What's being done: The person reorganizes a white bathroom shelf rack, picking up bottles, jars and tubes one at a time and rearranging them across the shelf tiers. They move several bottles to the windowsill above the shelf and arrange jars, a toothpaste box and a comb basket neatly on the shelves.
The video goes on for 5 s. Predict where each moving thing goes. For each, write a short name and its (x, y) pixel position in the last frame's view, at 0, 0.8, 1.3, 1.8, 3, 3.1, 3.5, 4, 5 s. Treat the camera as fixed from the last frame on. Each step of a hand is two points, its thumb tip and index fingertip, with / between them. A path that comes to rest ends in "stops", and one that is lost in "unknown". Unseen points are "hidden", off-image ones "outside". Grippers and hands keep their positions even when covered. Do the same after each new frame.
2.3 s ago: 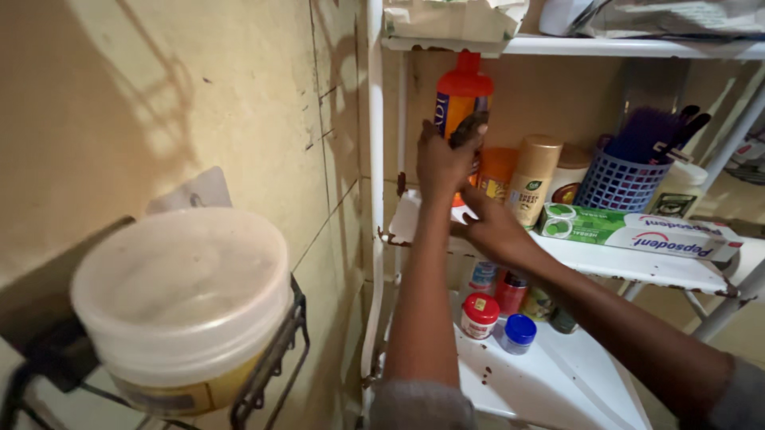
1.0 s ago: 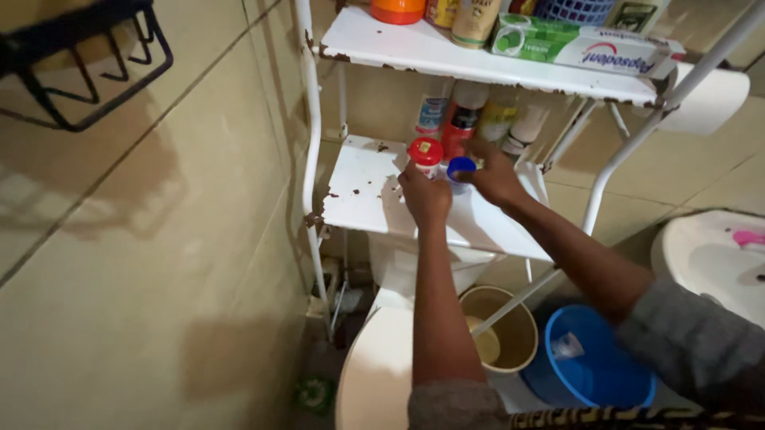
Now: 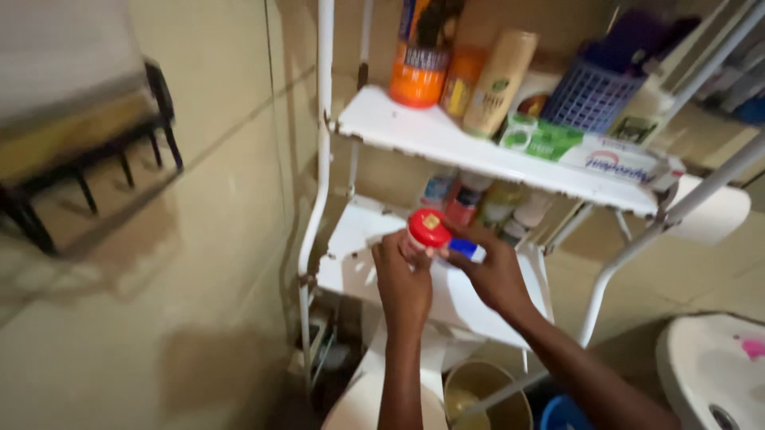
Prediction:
white jar with red lid: (426, 235) (618, 22) (563, 22) (567, 17) hidden hidden hidden hidden (559, 25)
clear hand sanitizer bottle: (436, 191) (436, 191) (436, 191) (436, 191) (436, 191) (436, 191) (441, 181) (437, 173) (426, 156)
left hand: (430, 249)/(409, 233) (590, 72)/(584, 40) (555, 58)/(542, 60) (555, 40)/(534, 7) (461, 218)/(450, 209) (443, 213)/(428, 200) (443, 175)/(418, 150) (448, 179)/(419, 154) (447, 175)/(386, 151)
right hand: (443, 255)/(450, 221) (605, 60)/outside (574, 48)/(581, 16) (564, 33)/(576, 4) (467, 232)/(460, 214) (452, 228)/(446, 211) (441, 211)/(447, 199) (438, 212)/(435, 191) (412, 251)/(430, 188)

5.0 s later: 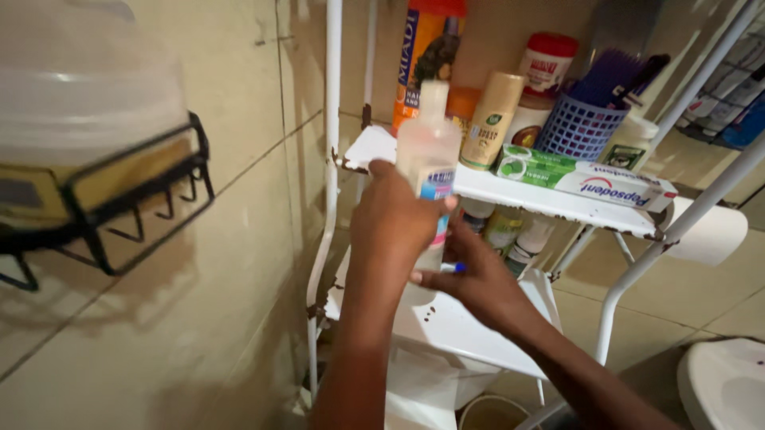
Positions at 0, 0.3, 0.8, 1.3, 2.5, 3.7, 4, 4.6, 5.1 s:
clear hand sanitizer bottle: (428, 185) (414, 94) (390, 77) (385, 69) (376, 97) stops
Mikalla bottle with black cap: (475, 216) (475, 216) (475, 216) (475, 216) (475, 216) (443, 230) (417, 251) (432, 117) (399, 56)
left hand: (448, 202)/(390, 182) (438, 112)/(383, 104) (398, 104)/(360, 79) (396, 99)/(360, 81) (490, 231)/(473, 224) (452, 235)/(433, 209) (430, 262)/(403, 240) (454, 148)/(402, 121) (421, 84)/(372, 61)
right hand: (418, 276)/(433, 215) (418, 172)/(417, 141) (406, 164)/(405, 116) (391, 164)/(389, 116) (502, 258)/(498, 250) (462, 254)/(450, 238) (436, 278)/(430, 264) (449, 216)/(457, 151) (419, 145)/(421, 88)

